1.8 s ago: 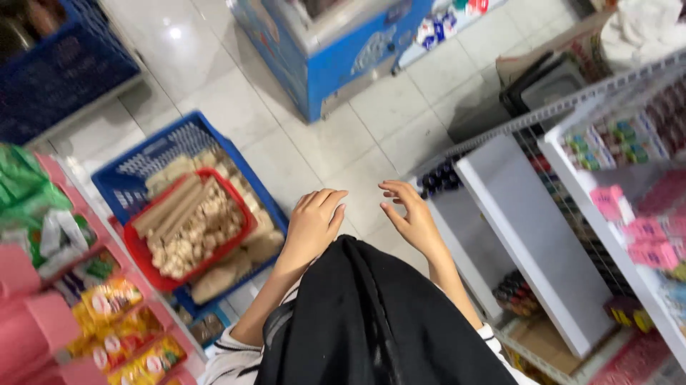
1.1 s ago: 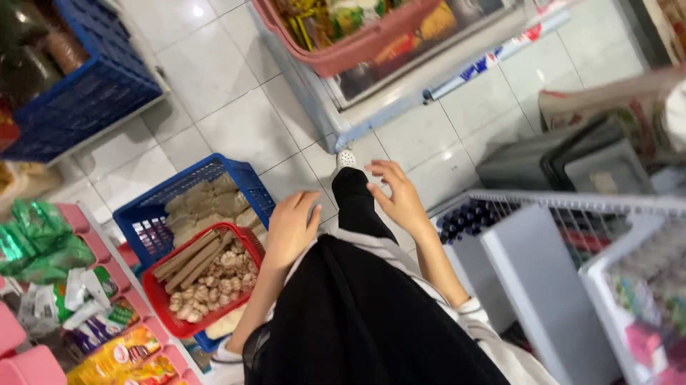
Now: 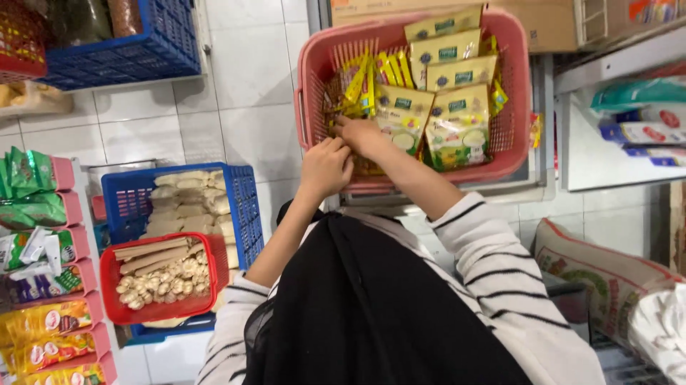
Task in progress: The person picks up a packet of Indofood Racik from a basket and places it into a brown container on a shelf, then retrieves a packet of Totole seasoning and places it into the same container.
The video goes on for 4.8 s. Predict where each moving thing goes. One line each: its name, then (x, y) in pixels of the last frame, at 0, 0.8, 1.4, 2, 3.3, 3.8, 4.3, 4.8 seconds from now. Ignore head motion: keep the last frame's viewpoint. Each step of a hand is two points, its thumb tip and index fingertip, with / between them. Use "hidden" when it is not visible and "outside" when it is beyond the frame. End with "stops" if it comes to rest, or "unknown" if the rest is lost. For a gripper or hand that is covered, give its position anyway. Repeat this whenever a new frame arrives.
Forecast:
yellow Indofood Racik packet: (362, 158) (330, 152) (295, 273) outside outside outside outside outside
left hand: (351, 157)/(348, 154) (345, 197)/(344, 174) (310, 303)/(292, 281) outside outside outside outside outside
right hand: (344, 137)/(336, 128) (382, 161)/(375, 151) (321, 330)/(286, 333) outside outside outside outside outside

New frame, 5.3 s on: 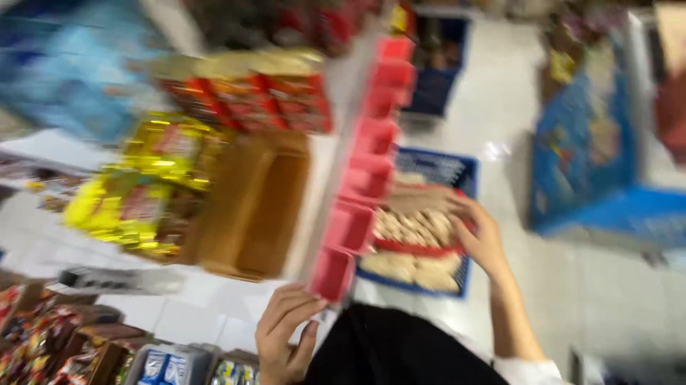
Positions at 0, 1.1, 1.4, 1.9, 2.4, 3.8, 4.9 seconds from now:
left hand: (318, 320)/(321, 302) outside outside outside outside outside outside
right hand: (452, 219)/(451, 197) outside outside outside outside outside outside

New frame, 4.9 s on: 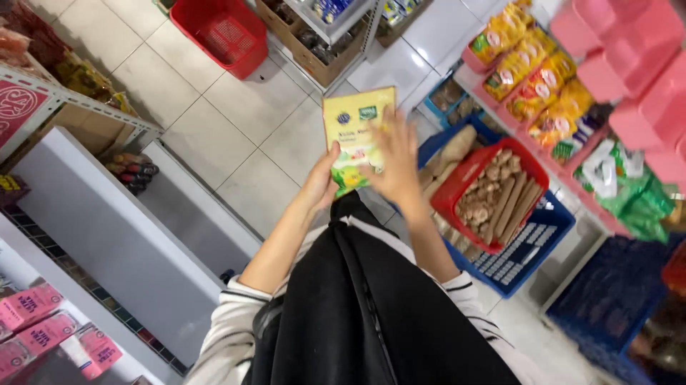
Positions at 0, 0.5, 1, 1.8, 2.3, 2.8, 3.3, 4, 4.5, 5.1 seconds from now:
Totole mushroom seasoning packet: (359, 139) outside outside outside outside outside outside hidden hidden hidden
left hand: (334, 141)/(358, 139) outside outside outside outside outside outside (331, 260)/(344, 266) outside outside
right hand: (363, 161)/(375, 120) (320, 34)/(320, 1) outside outside unknown

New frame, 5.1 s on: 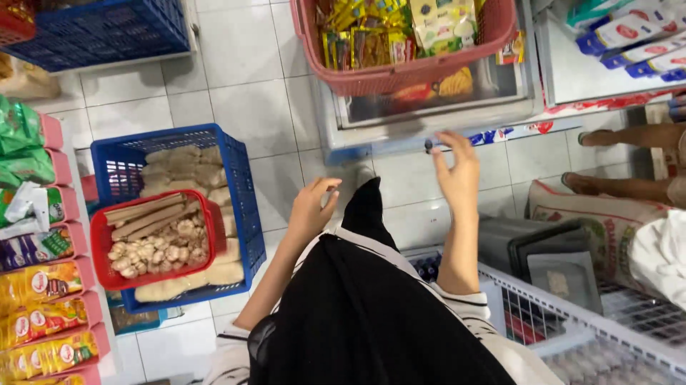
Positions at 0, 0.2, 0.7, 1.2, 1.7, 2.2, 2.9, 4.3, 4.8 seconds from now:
Totole mushroom seasoning packet: (443, 24) (443, 24) (461, 55) (469, 44) (362, 152) (307, 314) outside hidden hidden
left hand: (336, 194)/(339, 181) (374, 149)/(377, 137) (433, 90)/(429, 89) (440, 60)/(447, 55) (352, 168)/(364, 147) (311, 323)/(302, 296) outside outside outside
right hand: (436, 154)/(439, 139) (480, 102)/(482, 89) (483, 65)/(485, 45) (508, 57)/(525, 29) (397, 125)/(385, 118) (338, 346)/(306, 360) outside unknown

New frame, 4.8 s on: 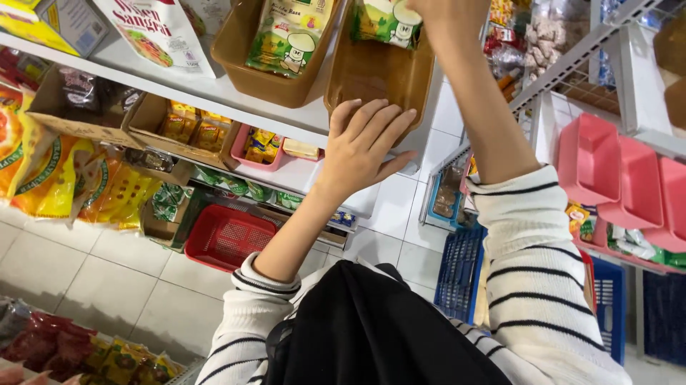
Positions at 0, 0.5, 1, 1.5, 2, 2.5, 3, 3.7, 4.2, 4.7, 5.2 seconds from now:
Totole mushroom seasoning packet: hidden (394, 21) (401, 3) hidden hidden hidden hidden hidden hidden hidden hidden
left hand: (413, 149)/(409, 109) (405, 156)/(412, 119) (433, 295)/(448, 280) outside outside outside outside outside outside outside outside

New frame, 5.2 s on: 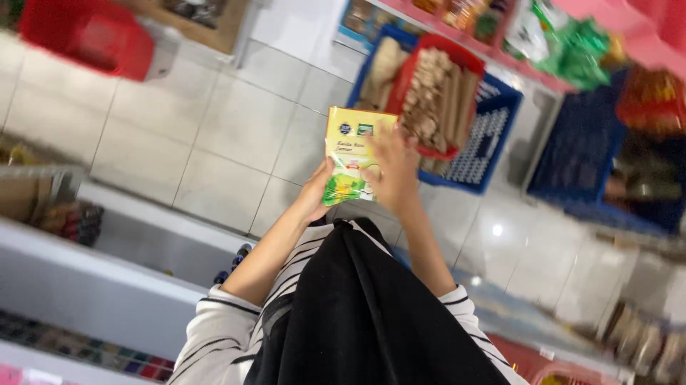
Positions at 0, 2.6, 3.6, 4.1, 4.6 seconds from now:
Totole mushroom seasoning packet: (358, 156) outside hidden hidden hidden
left hand: (326, 160)/(348, 157) outside outside (264, 216)/(285, 216) (294, 306)/(312, 311)
right hand: (357, 172)/(368, 136) outside (214, 31)/(241, 21) (264, 252)/(282, 258) (279, 343)/(293, 354)

